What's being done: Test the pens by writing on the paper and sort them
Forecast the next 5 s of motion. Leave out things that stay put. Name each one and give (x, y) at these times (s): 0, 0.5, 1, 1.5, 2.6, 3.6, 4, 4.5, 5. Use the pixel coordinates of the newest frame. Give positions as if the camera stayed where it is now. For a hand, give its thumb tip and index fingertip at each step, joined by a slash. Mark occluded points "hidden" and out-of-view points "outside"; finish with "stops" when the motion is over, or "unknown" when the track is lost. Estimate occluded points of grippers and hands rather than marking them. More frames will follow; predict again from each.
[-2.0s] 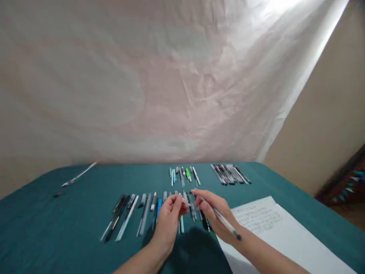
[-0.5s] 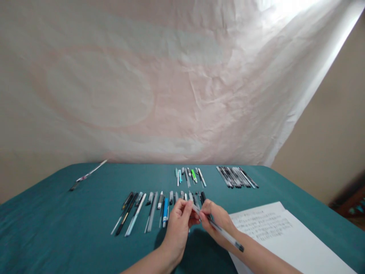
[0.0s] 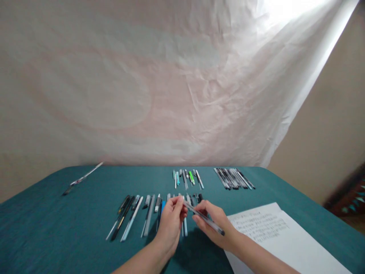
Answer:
clear pen with black end: (204, 218) (194, 200) (212, 176) (213, 180) stops
white pen barrel: (200, 179) (200, 179) (200, 179) (200, 179) (198, 175) (184, 196) (184, 201) stops
thin pen refill: (198, 180) (198, 180) (198, 180) (198, 180) hidden (180, 194) (158, 181) (161, 181) hidden
left hand: (184, 197)/(184, 200) (175, 193)/(174, 194) (185, 200)/(183, 190) (186, 207)/(189, 197) (185, 208)/(189, 200) (177, 188)/(179, 191) (152, 175)/(155, 177) (156, 176)/(160, 179) (182, 191)/(183, 188)
right hand: (197, 218)/(196, 215) (205, 204)/(203, 204) (219, 183)/(220, 186) (214, 185)/(216, 182) (202, 181)/(203, 176) (192, 203)/(192, 205) (196, 208)/(195, 211) (195, 209)/(194, 211) (190, 209)/(189, 210)

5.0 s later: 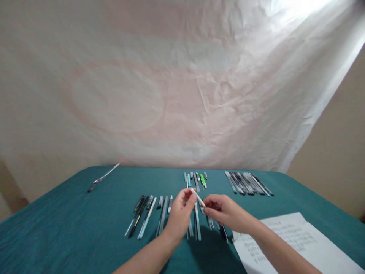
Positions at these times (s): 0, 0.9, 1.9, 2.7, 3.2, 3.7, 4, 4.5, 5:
white pen barrel: (202, 203) (196, 208) (195, 222) (194, 219) (194, 217) (194, 217) (194, 220) (200, 217) (205, 213)
small pen tip cone: hidden (206, 177) (201, 188) (200, 193) (200, 194) (200, 195) (202, 194) (200, 196) (200, 192)
left hand: (196, 193)/(197, 190) (196, 201)/(199, 204) (201, 210)/(205, 213) (201, 210)/(205, 212) (202, 210)/(204, 212) (202, 209)/(205, 210) (202, 210)/(207, 212) (202, 209)/(204, 209) (201, 207)/(203, 207)
right hand: (205, 212)/(204, 213) (207, 178)/(208, 179) (203, 187)/(199, 187) (202, 194)/(199, 196) (200, 193)/(204, 195) (201, 193)/(201, 198) (204, 194)/(199, 200) (199, 194)/(203, 197) (201, 192)/(197, 196)

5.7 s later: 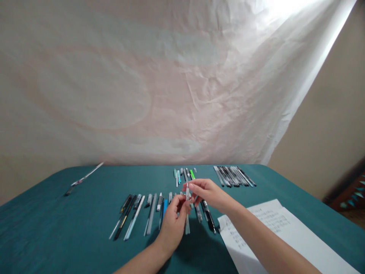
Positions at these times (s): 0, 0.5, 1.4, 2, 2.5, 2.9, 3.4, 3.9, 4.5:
white pen barrel: (187, 209) (187, 211) (188, 214) (187, 214) (187, 210) (195, 207) (288, 202) (304, 217) (290, 206)
sheet of paper with writing: (274, 240) (274, 240) (274, 240) (274, 240) (274, 240) (274, 240) (274, 240) (283, 258) (270, 245)
left hand: (189, 202)/(191, 202) (189, 203)/(192, 205) (190, 205)/(192, 206) (189, 203)/(192, 205) (187, 198)/(188, 202) (192, 199)/(194, 199) outside/(249, 266) outside/(246, 267) outside/(247, 261)
right hand: (189, 186)/(185, 192) (191, 185)/(184, 191) (190, 189)/(188, 194) (189, 187)/(185, 192) (190, 189)/(184, 187) (193, 197)/(190, 194) (269, 204)/(263, 206) (289, 211)/(288, 205) (282, 198)/(283, 190)

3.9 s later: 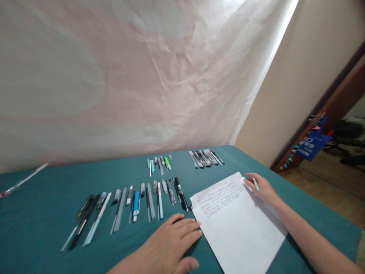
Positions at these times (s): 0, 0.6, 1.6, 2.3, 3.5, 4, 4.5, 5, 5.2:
white pen barrel: (255, 183) (247, 177) (253, 180) (253, 179) (254, 179) (254, 179) (250, 179) (175, 159) (172, 159)
sheet of paper with writing: (237, 221) (230, 212) (227, 207) stops
right hand: (246, 181)/(245, 176) (242, 172)/(243, 165) (240, 181)/(243, 186) (241, 181)/(243, 187) (241, 181)/(244, 186) (242, 181)/(244, 186) (235, 175)/(232, 176) (171, 160)/(169, 155) (169, 161)/(166, 156)

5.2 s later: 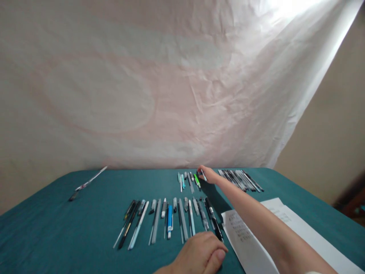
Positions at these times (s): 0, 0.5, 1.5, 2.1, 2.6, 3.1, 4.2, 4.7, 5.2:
white pen barrel: (204, 175) (215, 219) (222, 259) (220, 258) (222, 260) (199, 230) (220, 178) stops
clear pen cap: (200, 172) (200, 200) (193, 206) (197, 214) (199, 215) (184, 202) (218, 172) hidden hidden
left hand: (224, 254)/(231, 256) (202, 215)/(202, 208) (193, 205)/(192, 203) (200, 213)/(199, 210) (201, 215)/(199, 211) (185, 200)/(183, 196) (195, 220)/(197, 205) (195, 218)/(198, 206) (195, 216)/(198, 208)
right hand: (201, 177)/(198, 171) (210, 211)/(204, 200) (213, 238)/(209, 237) (212, 235)/(207, 235) (209, 234)/(205, 236) (210, 218)/(207, 221) (226, 182)/(225, 181) (207, 182)/(209, 183) (198, 182)/(200, 176)

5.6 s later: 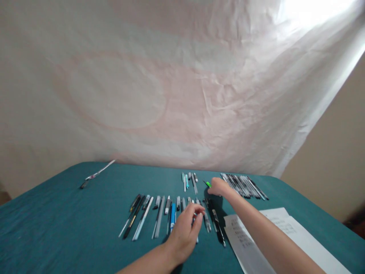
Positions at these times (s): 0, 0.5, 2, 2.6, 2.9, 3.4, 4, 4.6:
green grip pen barrel: (209, 186) (214, 190) (201, 207) (203, 208) (200, 207) (192, 204) (191, 202) (204, 207)
dark ink refill: (205, 182) (209, 186) (215, 180) (212, 182) (206, 190) (195, 188) (194, 186) (209, 191)
left hand: (202, 215)/(208, 213) (202, 216)/(208, 216) (204, 214)/(204, 208) (204, 215)/(204, 208) (203, 214)/(204, 209) (199, 211)/(200, 208) (198, 208)/(199, 206) (202, 213)/(204, 211)
right hand: (212, 192)/(213, 188) (218, 197)/(217, 194) (211, 184)/(211, 188) (208, 190)/(208, 193) (211, 183)/(208, 188) (200, 179)/(197, 176) (197, 179)/(198, 181) (221, 173)/(220, 171)

